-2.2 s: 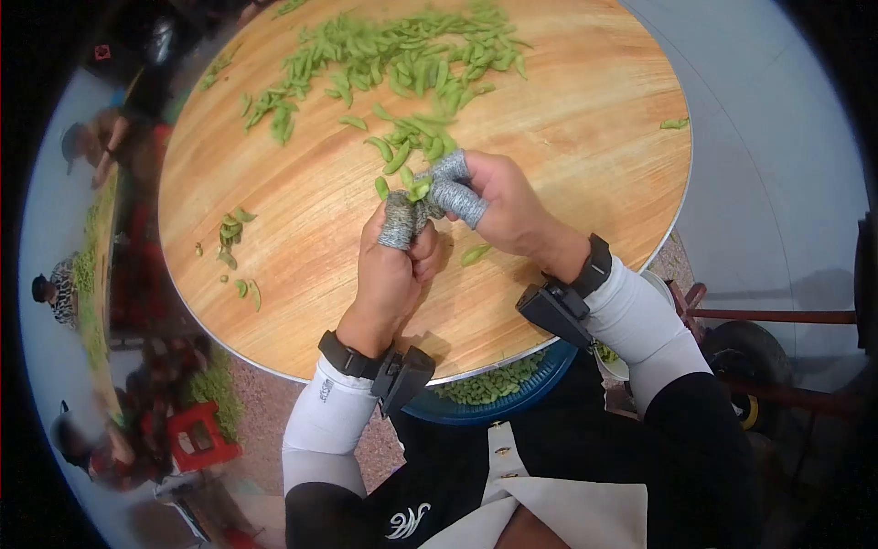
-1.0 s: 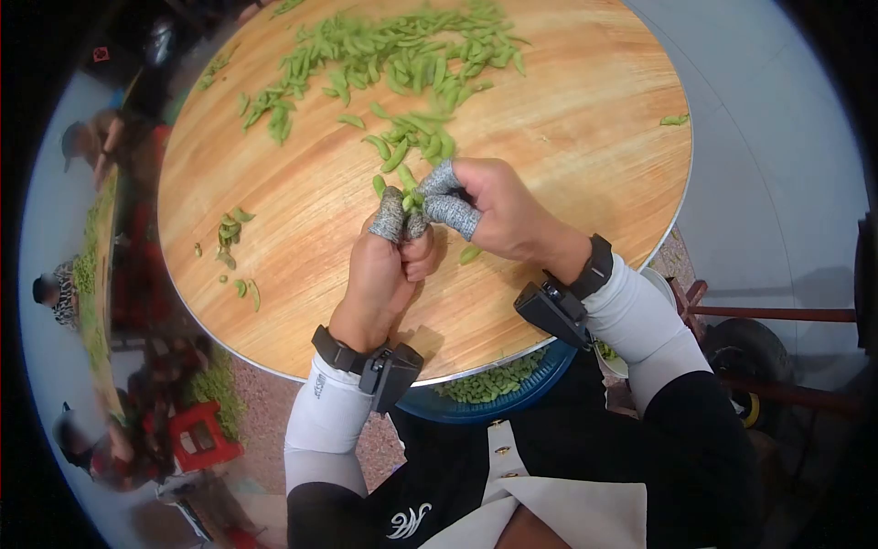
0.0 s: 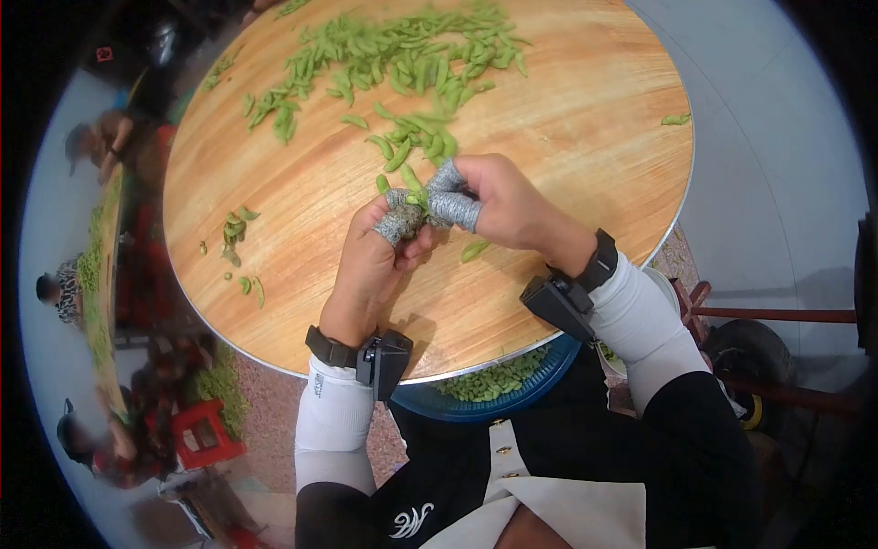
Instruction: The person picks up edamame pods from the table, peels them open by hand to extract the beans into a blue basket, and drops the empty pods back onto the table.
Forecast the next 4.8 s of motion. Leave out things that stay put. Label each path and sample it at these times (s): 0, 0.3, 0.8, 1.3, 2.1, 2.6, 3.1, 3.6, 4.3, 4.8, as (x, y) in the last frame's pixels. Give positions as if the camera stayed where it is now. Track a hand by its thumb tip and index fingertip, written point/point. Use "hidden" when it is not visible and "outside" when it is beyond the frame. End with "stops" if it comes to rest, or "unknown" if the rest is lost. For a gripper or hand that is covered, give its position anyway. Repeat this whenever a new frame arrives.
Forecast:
green edamame pod: (417, 199) (421, 208) (427, 187) (487, 286) stops
green edamame pod: (410, 178) (410, 178) (410, 178) (410, 178) (429, 172) (426, 184) (423, 175) (430, 180) (424, 172) (425, 174)
left hand: (410, 207)/(420, 205) (414, 214)/(424, 209) (427, 216)/(431, 205) (415, 262)/(427, 241) (429, 199)/(422, 185) (427, 217)/(429, 204) (414, 210)/(408, 188) (421, 213)/(418, 193) (416, 199)/(420, 206) (414, 210)/(419, 206)
right hand: (435, 204)/(432, 201) (435, 203)/(434, 202) (443, 180)/(442, 184) (477, 240)/(465, 230) (449, 174)/(445, 186) (443, 177)/(441, 186) (441, 180)/(440, 189) (445, 178)/(448, 188) (444, 181)/(438, 188) (441, 184)/(440, 190)

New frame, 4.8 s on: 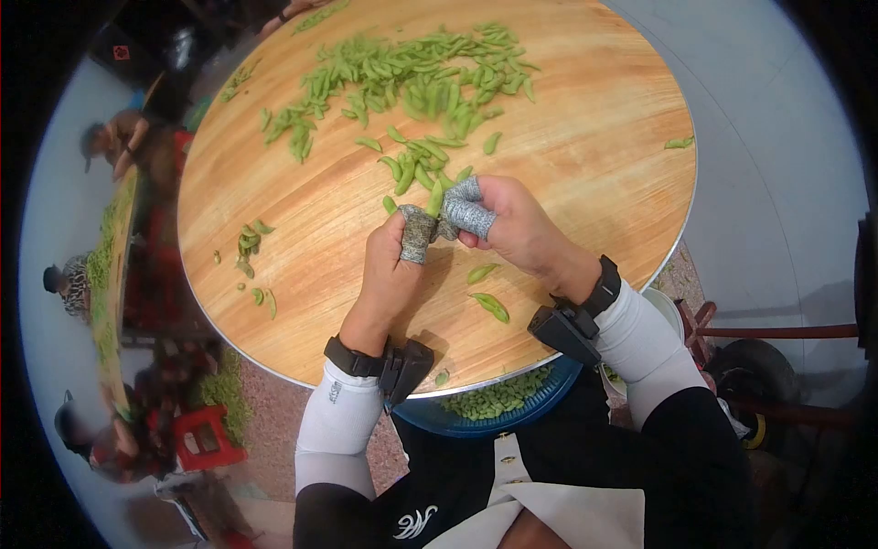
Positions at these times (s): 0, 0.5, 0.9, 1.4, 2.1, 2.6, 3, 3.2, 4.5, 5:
green edamame pod: (435, 199) (435, 202) (437, 200) (429, 220) (439, 199) (425, 215) (429, 210) (428, 217) (421, 227) (412, 238)
left hand: (423, 233)/(428, 229) (427, 235)/(429, 234) (429, 228)/(422, 216) (395, 204)/(431, 235) (426, 225)/(426, 217) (395, 201)/(419, 230) (423, 220)/(425, 217) (421, 222)/(425, 220) (416, 221)/(418, 218) (405, 238)/(408, 228)
right hand: (449, 211)/(448, 216) (446, 213)/(446, 218) (449, 206)/(448, 214) (444, 219)/(435, 220) (450, 208)/(442, 214) (439, 222)/(438, 221) (442, 221)/(440, 226) (443, 227)/(442, 226) (448, 243)/(451, 236) (447, 256)/(447, 243)

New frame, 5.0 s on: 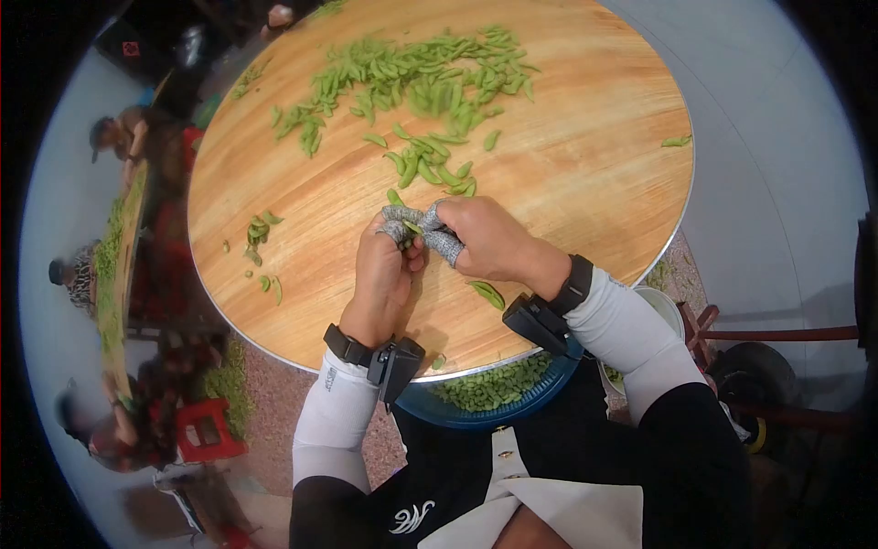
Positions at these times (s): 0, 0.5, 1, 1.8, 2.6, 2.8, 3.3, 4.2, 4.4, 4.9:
green edamame pod: (413, 226) (460, 260) (458, 290) stops
green edamame pod: (395, 198) (395, 198) (397, 201) (433, 198) (434, 201) (436, 198) (429, 208) (426, 225) (423, 213) (431, 234)
left hand: (406, 226)/(409, 216) (441, 323)/(461, 299) (379, 212)/(386, 192) (417, 213)/(416, 198) (439, 222)/(424, 197) (437, 221)/(426, 199) (412, 197)/(417, 214) (425, 226)/(427, 217) (412, 231)/(415, 217) (429, 347)/(442, 333)
right hand: (445, 243)/(445, 231) (480, 259)/(473, 253) (450, 256)/(446, 249) (438, 201)/(433, 208) (443, 199)/(442, 206) (438, 201)/(439, 208) (438, 211)/(437, 213) (444, 239)/(447, 228) (439, 215)/(440, 210) (460, 247)/(451, 235)

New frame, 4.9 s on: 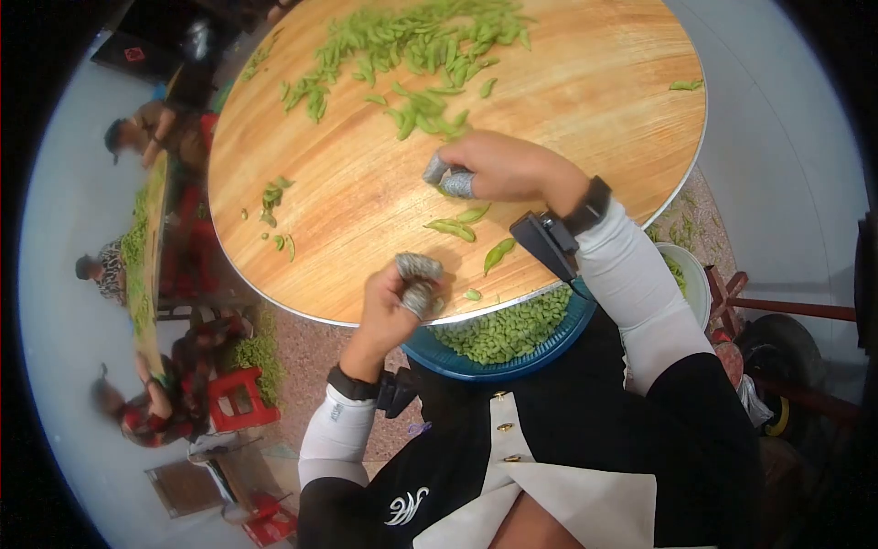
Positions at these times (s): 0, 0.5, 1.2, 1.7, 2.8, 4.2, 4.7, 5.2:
green edamame pod: (424, 177) (435, 195) stops
green edamame pod: hidden hidden (499, 187) (499, 187) hidden (417, 143) (422, 146) (426, 146)
left hand: (424, 289)/(434, 274) (395, 144)/(389, 135) (419, 150)/(420, 144) (433, 176)/(434, 161) (402, 141)/(405, 136) (408, 148)/(407, 145) (415, 154)/(409, 152) (433, 160)/(422, 152)
right hand: (449, 187)/(441, 178) (466, 153)/(467, 152) (434, 139)/(430, 141) (477, 86)/(464, 83) (429, 145)/(420, 127) (425, 141)/(427, 151) (425, 147)/(427, 153) (435, 135)/(436, 138)

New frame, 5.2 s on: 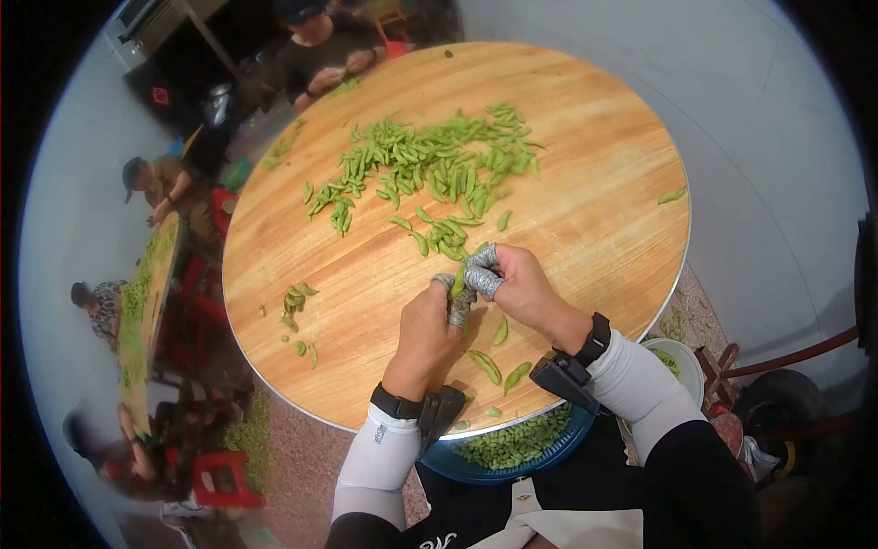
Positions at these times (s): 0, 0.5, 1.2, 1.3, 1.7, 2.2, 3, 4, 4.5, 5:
green edamame pod: (458, 281) (455, 276) (454, 282) (453, 285) (446, 299) (514, 285) (593, 217) stops
green edamame pod: hidden hidden hidden hidden hidden hidden hidden hidden (462, 250) (445, 269)
left hand: (464, 295)/(454, 286) (439, 283)/(464, 298) (442, 285)/(450, 289) (440, 285)/(449, 292) (444, 289)/(444, 288) (420, 343)/(435, 326) (506, 440)/(505, 429) (456, 261)/(447, 251) (441, 267)/(430, 260) (430, 279)/(423, 260)
right hand: (469, 274)/(469, 276) (465, 278)/(461, 280) (468, 278)/(468, 283) (469, 281)/(470, 286) (458, 300)/(460, 295) (518, 270)/(516, 259) (552, 323)/(551, 312) (507, 227)/(498, 225) (471, 244)/(465, 247) (460, 270)/(446, 256)

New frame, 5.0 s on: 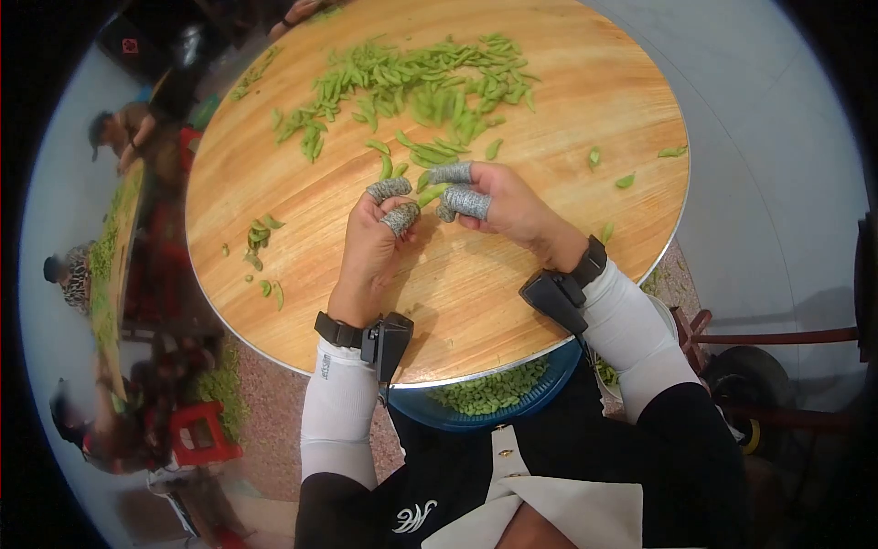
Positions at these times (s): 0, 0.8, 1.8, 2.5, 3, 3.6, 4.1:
green edamame pod: (429, 196) (411, 206) (431, 206) (436, 204) (430, 205) (431, 200) (433, 199)
left hand: (412, 207)/(404, 185) (398, 194)/(410, 200) (421, 217)/(420, 217) (435, 222)/(428, 218) (407, 203)/(440, 229) (422, 208)/(428, 218) (426, 210)/(424, 216)
right hand: (448, 197)/(431, 181) (432, 226)/(422, 204) (444, 205)/(443, 212) (451, 199)/(452, 206) (451, 200)/(443, 202) (447, 204)/(446, 208) (445, 203)/(443, 210)

